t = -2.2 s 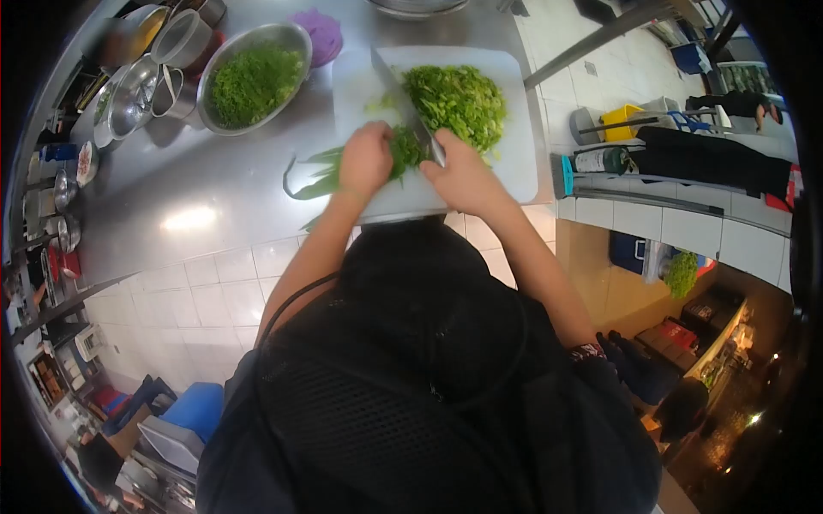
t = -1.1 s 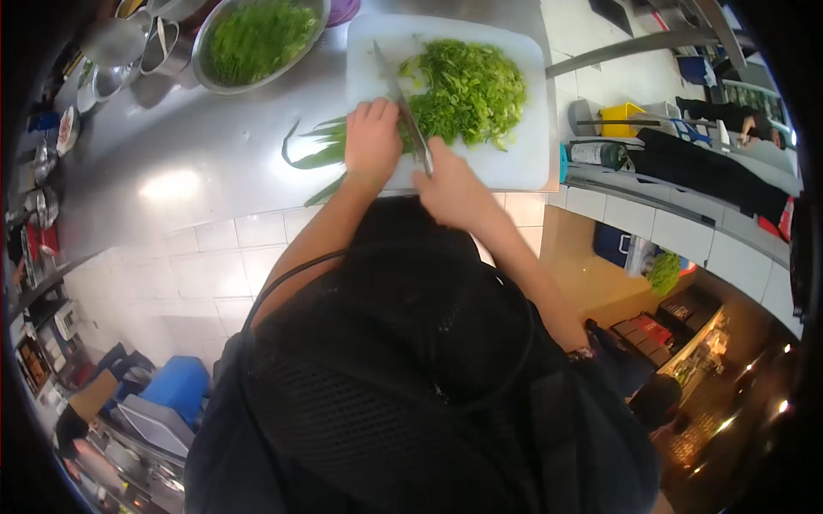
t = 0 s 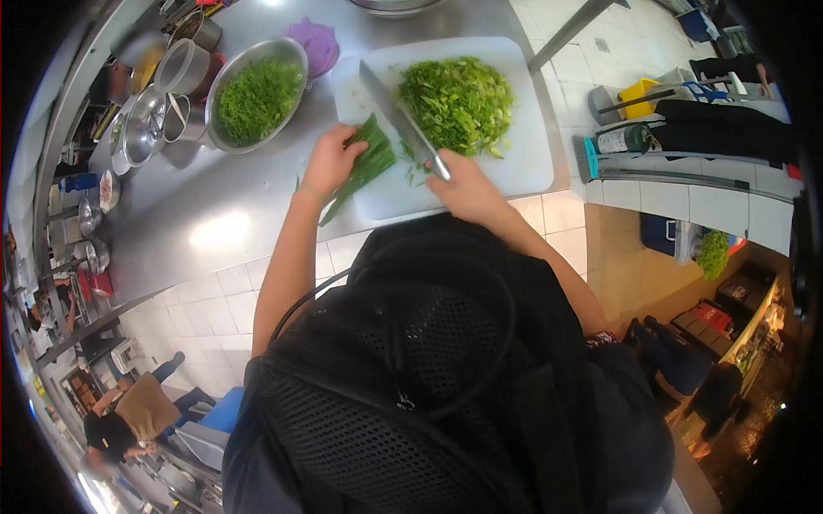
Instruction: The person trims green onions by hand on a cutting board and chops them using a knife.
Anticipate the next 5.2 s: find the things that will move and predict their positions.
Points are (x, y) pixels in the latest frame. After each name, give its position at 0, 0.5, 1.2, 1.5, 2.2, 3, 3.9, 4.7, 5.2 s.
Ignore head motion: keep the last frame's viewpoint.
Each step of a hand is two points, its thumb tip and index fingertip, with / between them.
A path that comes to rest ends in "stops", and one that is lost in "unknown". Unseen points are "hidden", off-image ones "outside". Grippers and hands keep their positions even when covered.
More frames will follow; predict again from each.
steel cleaver knife: (405, 122) (416, 120) (422, 108) (422, 108) (422, 108) (422, 108) (429, 111) (433, 115) (445, 104)
bunch of green onions: (360, 157) (361, 152) (352, 141) (355, 144) (359, 149) (354, 131) (348, 167) (351, 163) (355, 159)
left hand: (363, 141)/(359, 130) (358, 138)/(360, 110) (350, 141)/(358, 107) (345, 138)/(355, 108) (364, 135)/(366, 112) (344, 124)/(355, 104) (368, 168)/(367, 156) (363, 160)/(368, 155) (370, 155)/(371, 146)
right hand: (431, 176)/(432, 164) (442, 178)/(452, 164) (382, 143)/(382, 139) (380, 146)/(373, 139) (377, 147)/(364, 141) (590, 109)/(590, 105) (462, 164)/(455, 135) (448, 172)/(453, 145) (434, 153)/(432, 147)

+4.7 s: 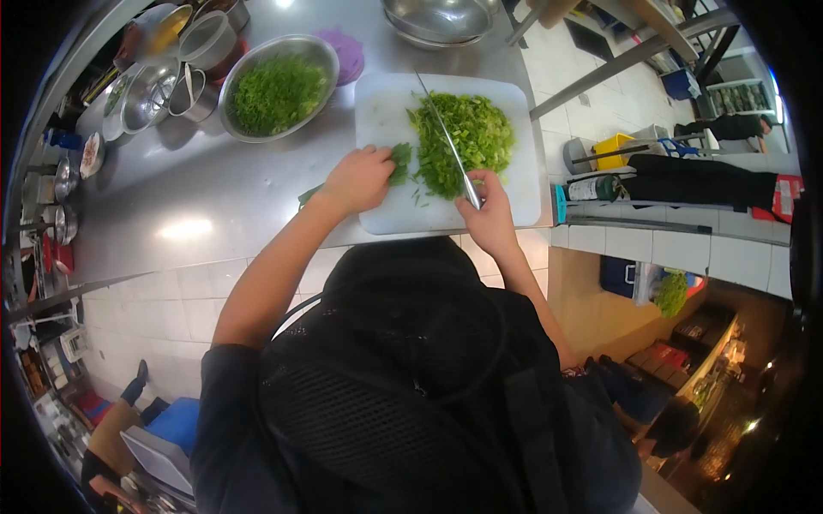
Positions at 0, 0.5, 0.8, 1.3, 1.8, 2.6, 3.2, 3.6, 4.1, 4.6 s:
steel cleaver knife: (451, 144) (457, 136) (457, 136) (457, 136) (460, 130) (403, 130) (394, 127) (397, 136) (395, 137) (440, 145)
bunch of green onions: (366, 175) (369, 172) (378, 164) (376, 165) (364, 172) (358, 178) (354, 178) (353, 179) (350, 180) (367, 185)
left hand: (379, 174)/(384, 170) (384, 170)/(387, 162) (383, 169)/(387, 160) (385, 161)/(391, 159) (386, 161)/(392, 156) (389, 157)/(392, 150) (384, 160)/(392, 154) (383, 159)/(390, 153) (379, 162)/(389, 151) (399, 175)/(406, 168)
right hand: (460, 197)/(468, 173) (446, 179)/(446, 172) (403, 190)/(401, 182) (573, 158)/(573, 151) (487, 179)/(493, 152) (412, 173)/(422, 154) (404, 170)/(413, 153) (406, 183)/(415, 160) (402, 189)/(409, 168) (447, 195)/(456, 170)

